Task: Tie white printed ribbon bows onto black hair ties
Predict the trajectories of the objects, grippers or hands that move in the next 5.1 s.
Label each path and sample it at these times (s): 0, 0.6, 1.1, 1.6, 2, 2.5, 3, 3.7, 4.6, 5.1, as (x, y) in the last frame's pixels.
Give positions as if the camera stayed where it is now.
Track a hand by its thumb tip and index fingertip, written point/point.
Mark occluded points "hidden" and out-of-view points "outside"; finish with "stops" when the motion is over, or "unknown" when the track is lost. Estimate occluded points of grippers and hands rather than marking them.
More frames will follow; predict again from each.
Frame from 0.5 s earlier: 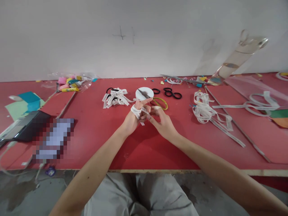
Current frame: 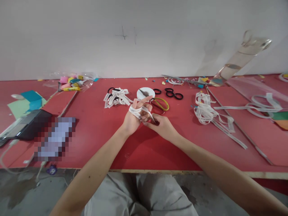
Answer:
white printed ribbon: (139, 113) (138, 112) (137, 111) (137, 110) (138, 111) (146, 115) (147, 115) (146, 115) (146, 115) (143, 113)
left hand: (137, 97)/(154, 97) (137, 98)/(152, 94) (135, 97)/(149, 93) (134, 97)/(148, 93) (141, 99)/(154, 98) (151, 109)/(155, 101) (151, 111)/(152, 101) (152, 110)/(156, 108) (149, 119)/(150, 118) (148, 113)/(149, 108)
right hand: (144, 123)/(152, 124) (144, 123)/(148, 124) (146, 125)/(151, 125) (145, 126)/(150, 125) (150, 116)/(152, 120) (148, 122)/(153, 109) (150, 120)/(151, 115) (153, 123)/(152, 124) (149, 122)/(145, 119) (148, 124)/(143, 117)

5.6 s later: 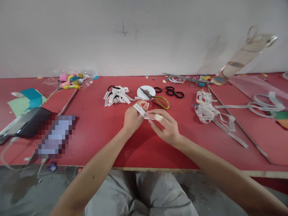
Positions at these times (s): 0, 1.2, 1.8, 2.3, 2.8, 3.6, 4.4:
left hand: (147, 104)/(149, 106) (147, 103)/(156, 107) (149, 104)/(157, 107) (151, 104)/(160, 106) unknown
right hand: (152, 121)/(146, 116) (150, 120)/(150, 115) (146, 121)/(146, 120) (147, 120)/(148, 121) (148, 118)/(147, 119) (148, 120)/(148, 121) (150, 121)/(149, 120)

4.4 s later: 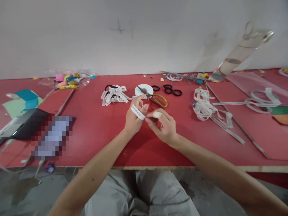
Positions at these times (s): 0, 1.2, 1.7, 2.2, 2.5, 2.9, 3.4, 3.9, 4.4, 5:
white printed ribbon: (138, 112) (134, 113) (142, 113) (141, 112) (141, 112) (140, 111) (142, 111) (143, 107) (140, 108) (135, 110)
left hand: (147, 105)/(147, 96) (136, 103)/(150, 99) (150, 109)/(154, 102) (147, 105)/(147, 99) (146, 105)/(149, 104) (146, 103)/(150, 106) (147, 106)/(151, 106) (146, 109)/(152, 104) (147, 105)/(145, 101) (136, 100)/(145, 99)
right hand: (147, 120)/(147, 118) (149, 111)/(150, 115) (147, 120)/(151, 109) (145, 121)/(145, 116) (146, 120)/(146, 116) (146, 120)/(145, 116) (143, 121)/(146, 113) (150, 113)/(150, 108) (148, 117)/(146, 113) (144, 115)/(144, 110)

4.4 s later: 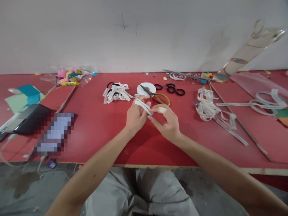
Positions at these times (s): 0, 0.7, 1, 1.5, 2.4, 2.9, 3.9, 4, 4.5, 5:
white printed ribbon: (143, 106) (138, 108) (137, 107) (137, 108) (150, 109) (147, 109) (149, 110) (149, 110) (145, 107) (139, 105)
left hand: (149, 103)/(148, 100) (139, 98)/(149, 98) (140, 98)/(149, 98) (141, 101)/(149, 99) (153, 113)/(153, 107) (150, 112)/(150, 106) (151, 112)/(149, 113) (151, 112)/(150, 113) (150, 108)/(149, 108) (142, 98)/(149, 106)
right hand: (150, 116)/(149, 112) (147, 113)/(147, 109) (146, 114)/(146, 111) (148, 114)/(149, 117) (151, 118)/(152, 106) (150, 116)/(149, 112) (154, 115)/(149, 114) (154, 115)/(148, 114) (151, 117)/(147, 112) (150, 112)/(148, 107)

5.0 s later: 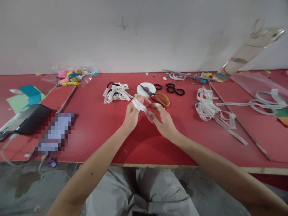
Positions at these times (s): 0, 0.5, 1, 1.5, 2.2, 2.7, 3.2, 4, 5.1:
white printed ribbon: (139, 105) (134, 104) (133, 104) (132, 105) (132, 104) (138, 106) (143, 107) (144, 107) (137, 107)
left hand: (142, 98)/(148, 106) (128, 91)/(142, 99) (124, 89)/(141, 100) (122, 90)/(140, 103) (135, 95)/(143, 103) (148, 104)/(151, 99) (153, 105)/(152, 98) (149, 109)/(153, 101) (144, 100)/(151, 99)
right hand: (149, 112)/(148, 107) (146, 116)/(148, 121) (145, 117)/(148, 123) (145, 118)/(147, 123) (144, 119)/(147, 124) (144, 119)/(144, 116) (148, 115)/(150, 113) (150, 113)/(148, 110) (150, 111)/(151, 108)

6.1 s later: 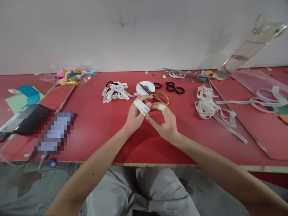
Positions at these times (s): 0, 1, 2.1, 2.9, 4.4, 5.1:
left hand: (151, 104)/(155, 100) (146, 101)/(148, 96) (147, 105)/(151, 99) (148, 104)/(150, 98) (147, 102)/(152, 99) (148, 100)/(155, 101)
right hand: (147, 116)/(149, 109) (148, 113)/(148, 111) (150, 112)/(147, 106) (145, 114)/(142, 108) (151, 113)/(147, 110) (149, 113)/(148, 112)

